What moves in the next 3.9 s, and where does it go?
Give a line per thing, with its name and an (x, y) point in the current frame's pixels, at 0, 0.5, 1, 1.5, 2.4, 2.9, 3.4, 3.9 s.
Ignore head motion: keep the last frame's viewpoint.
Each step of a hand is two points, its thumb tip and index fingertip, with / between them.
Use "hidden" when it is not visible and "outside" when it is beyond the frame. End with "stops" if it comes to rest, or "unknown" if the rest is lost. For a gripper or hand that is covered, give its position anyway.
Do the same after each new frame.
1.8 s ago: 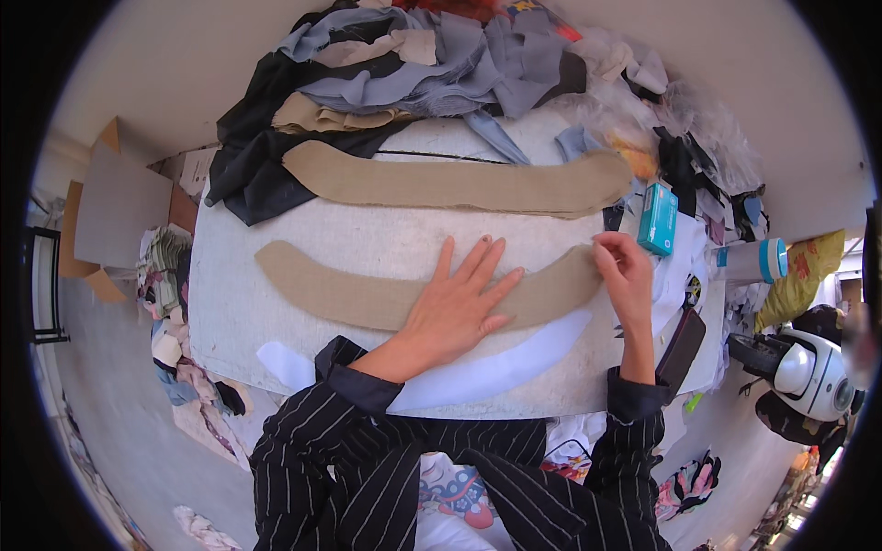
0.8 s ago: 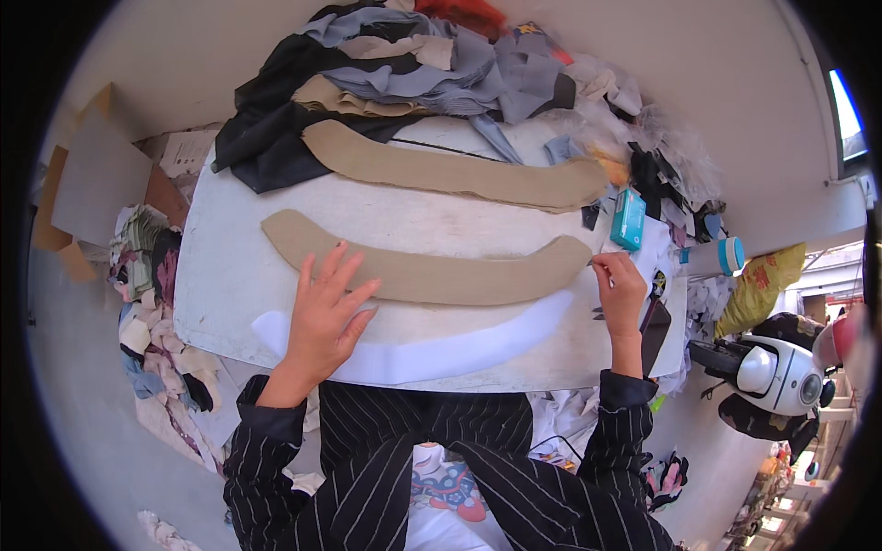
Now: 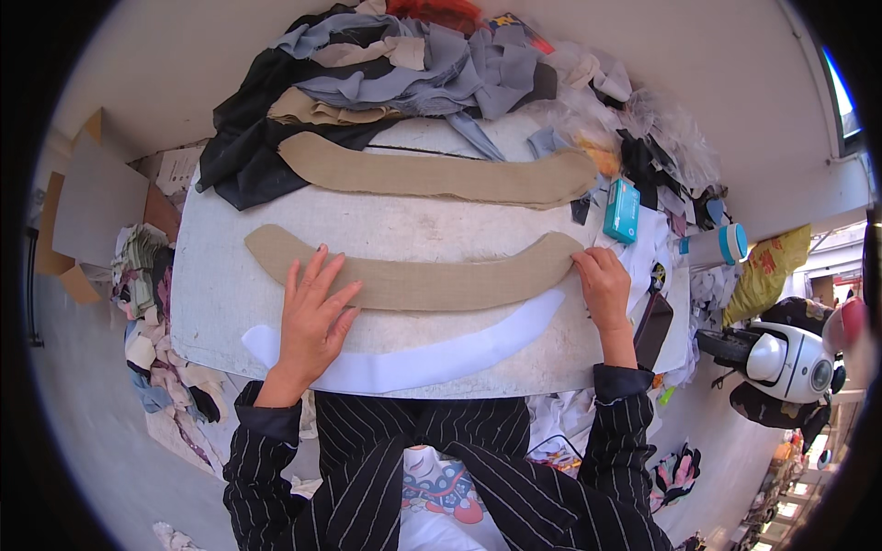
curved white interfacing strip: (408, 369) (408, 369) (421, 360) (392, 367) (383, 358) (419, 351) (409, 326) (389, 288)
right hand: (579, 263)/(578, 257) (596, 264)/(591, 251) (312, 365)/(309, 352) (319, 334)/(320, 330) (338, 345)/(333, 329) (359, 329)/(357, 314) (533, 346)/(516, 299) (496, 309)/(488, 274)

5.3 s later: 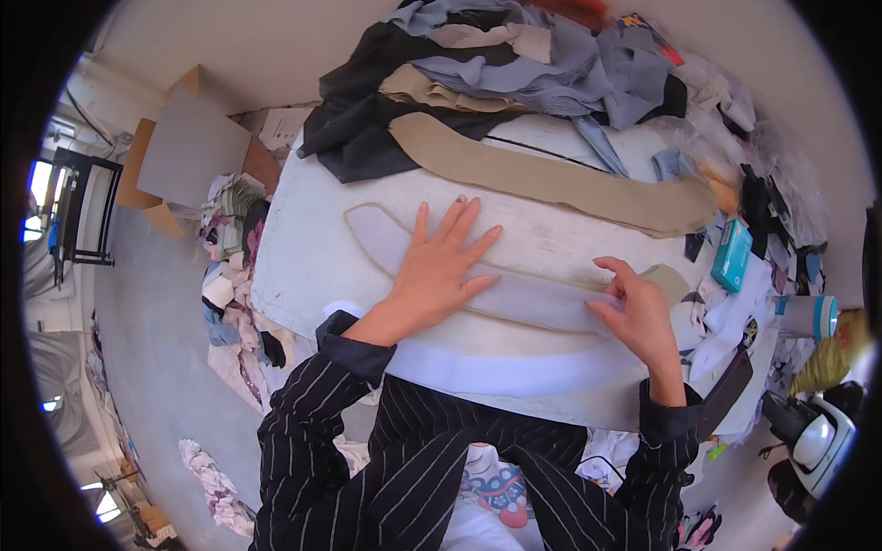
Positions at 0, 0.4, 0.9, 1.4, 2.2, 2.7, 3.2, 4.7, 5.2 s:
curved white interfacing strip: (504, 296) (475, 282) (516, 292) (570, 293) (661, 293) stops
curved tan fabric strip: (551, 180) (551, 180) (551, 180) (551, 180) (577, 184) (570, 185) (545, 185) (484, 287) (491, 289)
left hand: (495, 279)/(500, 226) (568, 314)/(587, 259) (570, 316)/(585, 263) unknown
right hand: (594, 308)/(598, 267) (601, 306)/(609, 262) (667, 302)/(677, 268) (694, 282)/(704, 268) (449, 147)/(457, 136) (463, 130)/(463, 128) (521, 192)/(505, 148) (551, 326)/(554, 293) (557, 308)/(560, 276)

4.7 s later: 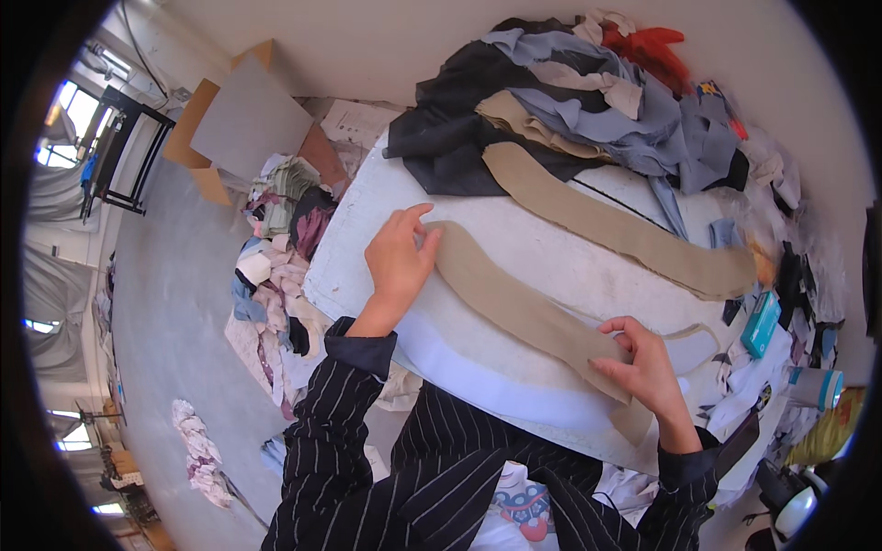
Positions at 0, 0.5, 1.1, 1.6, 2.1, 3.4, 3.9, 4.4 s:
curved tan fabric strip: (535, 320) (542, 322) (555, 330) (540, 321) (553, 331) (544, 312) stops
curved white interfacing strip: (499, 397) (499, 397) (499, 397) (499, 397) (499, 397) (499, 397) (503, 384) (519, 372)
left hand: (432, 235)/(427, 217) (481, 253)/(481, 215) (530, 295)/(540, 259) (607, 359)/(627, 307) (604, 358)/(627, 317) (583, 339)/(607, 294) (412, 335)/(408, 307) (419, 330)/(403, 291)
right hand: (597, 366)/(604, 336) (605, 350)/(611, 321) (629, 350)/(638, 320) (623, 347)/(634, 316) (674, 354)/(685, 321) (670, 347)/(670, 343) (445, 352)/(466, 335) (502, 344)/(500, 333)

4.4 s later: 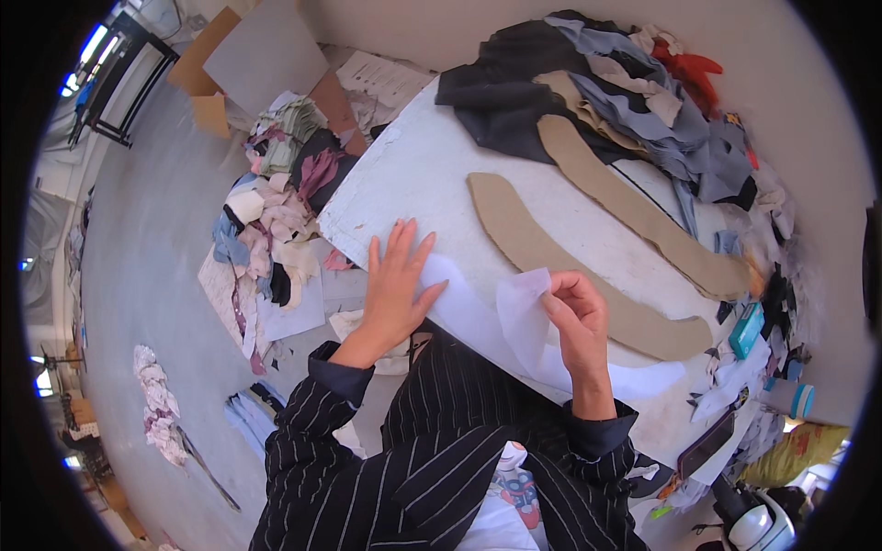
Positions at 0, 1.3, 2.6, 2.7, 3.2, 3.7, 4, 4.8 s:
curved white interfacing strip: (535, 337) (561, 285) (568, 292) (568, 291) (592, 306) (585, 301) (577, 287) (577, 287)
left hand: (442, 283)/(433, 240) (475, 195)/(466, 199) (607, 317)/(634, 282) (605, 323)/(627, 287) (603, 335)/(624, 286) (602, 335)/(626, 286) (618, 334)/(645, 288) (548, 227)/(558, 209)
right hand: (542, 301)/(542, 290) (641, 348)/(646, 315) (636, 333)/(650, 297) (648, 339)/(661, 302) (682, 351)/(700, 322) (703, 327)/(705, 318) (631, 207)/(633, 200) (564, 156)/(566, 153)

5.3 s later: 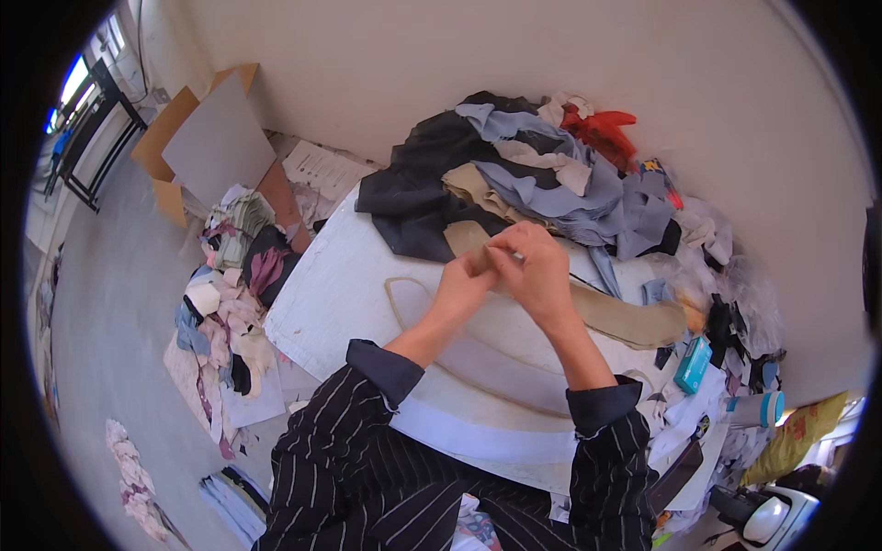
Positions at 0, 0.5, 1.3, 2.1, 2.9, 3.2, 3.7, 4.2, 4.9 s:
curved tan fabric strip: (576, 298) (582, 329) (486, 374) (488, 377) (496, 383) (499, 386) (499, 381) (500, 383) (496, 364)
left hand: (505, 266)/(501, 249) (518, 282)/(520, 279) (398, 281)/(393, 282) (427, 300)/(429, 272) (500, 366)/(508, 326) (513, 373)/(525, 328) (564, 404)/(578, 360) (564, 404)/(580, 373) (546, 382)/(564, 342)
right hand: (496, 248)/(497, 238) (660, 383)/(662, 360) (554, 416)/(555, 393) (558, 404)/(561, 378) (585, 402)/(591, 369) (577, 399)/(586, 365) (620, 406)/(627, 373) (629, 394)/(646, 362) (628, 378)/(628, 374)

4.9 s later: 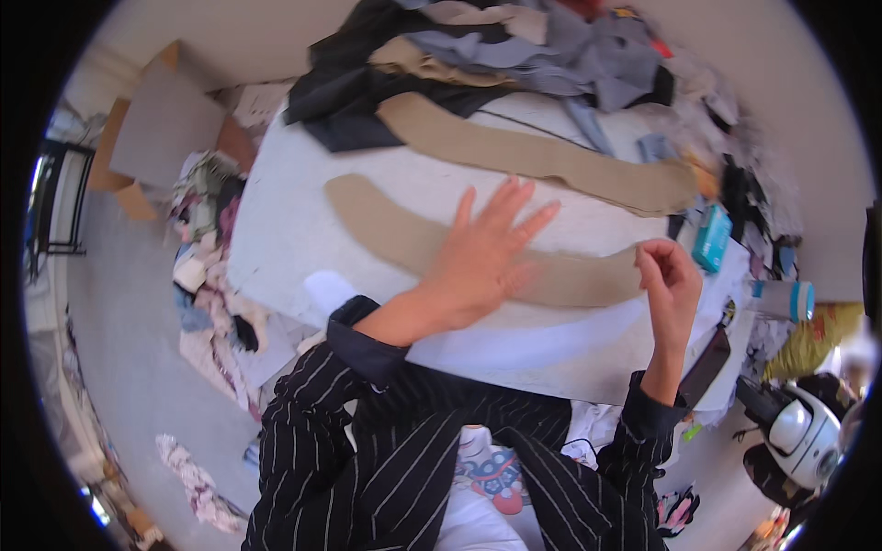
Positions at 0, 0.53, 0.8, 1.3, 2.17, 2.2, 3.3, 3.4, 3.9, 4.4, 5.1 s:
curved white interfacing strip: (471, 347) (452, 336) (451, 337) (469, 315) (451, 329) (451, 329) (450, 313) (445, 311) (499, 314) (476, 256) (487, 272)
left hand: (534, 267)/(548, 215) (320, 285)/(321, 262) (349, 291)/(337, 258) (352, 294)/(334, 258) (366, 300)/(365, 311) (371, 299)/(371, 311) (360, 291)/(368, 275) (346, 282)/(357, 262) (372, 248)/(377, 245) (347, 191)/(340, 197) (402, 213)/(391, 167)
right hand: (637, 255)/(636, 250) (382, 306)/(384, 302) (385, 307)/(386, 303) (436, 273)/(431, 264) (418, 297)/(414, 288) (415, 299)/(411, 291) (448, 331)/(421, 264) (493, 333)/(468, 271) (630, 360)/(633, 297) (589, 295)/(585, 251) (583, 318)/(572, 267)

